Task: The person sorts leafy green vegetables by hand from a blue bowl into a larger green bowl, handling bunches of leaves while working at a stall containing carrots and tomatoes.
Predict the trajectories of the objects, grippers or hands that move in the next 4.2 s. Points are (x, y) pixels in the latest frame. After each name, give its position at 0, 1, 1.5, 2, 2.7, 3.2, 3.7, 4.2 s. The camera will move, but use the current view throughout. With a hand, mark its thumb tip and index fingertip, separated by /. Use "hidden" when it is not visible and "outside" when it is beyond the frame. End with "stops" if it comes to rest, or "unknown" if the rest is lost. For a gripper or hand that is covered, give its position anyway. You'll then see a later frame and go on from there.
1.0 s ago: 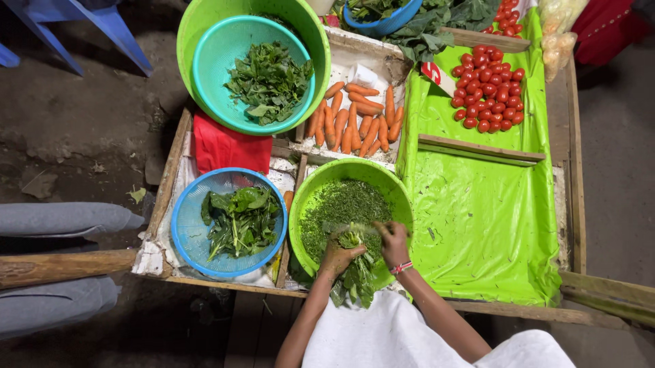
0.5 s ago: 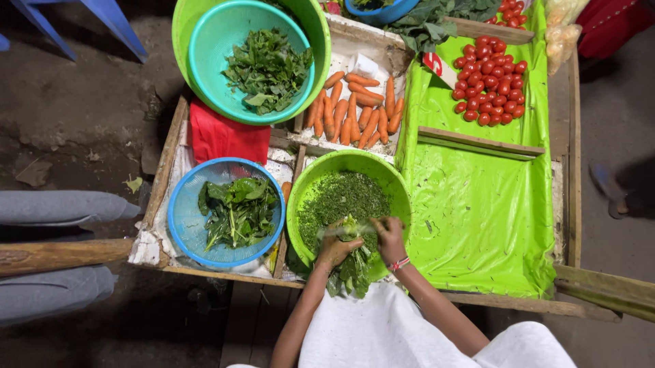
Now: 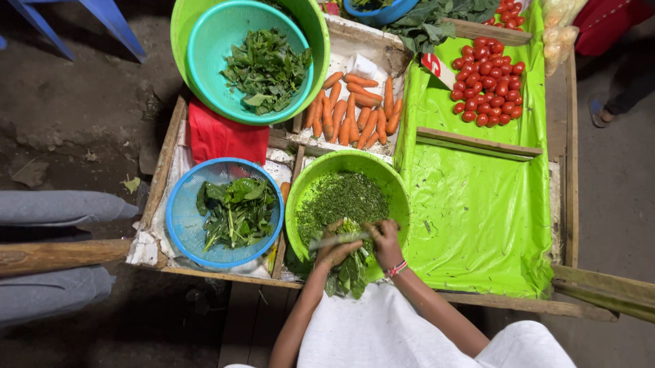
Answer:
kitchen knife: (346, 239) (344, 247) (345, 249) (352, 240) (354, 221) (354, 223) (354, 229) (351, 233)
left hand: (363, 247)/(347, 226) (362, 243)/(355, 217) (364, 246)/(355, 216) (366, 245)/(359, 216) (365, 247)/(362, 224) (366, 249)/(363, 234) (363, 246)/(357, 219) (363, 250)/(356, 224)

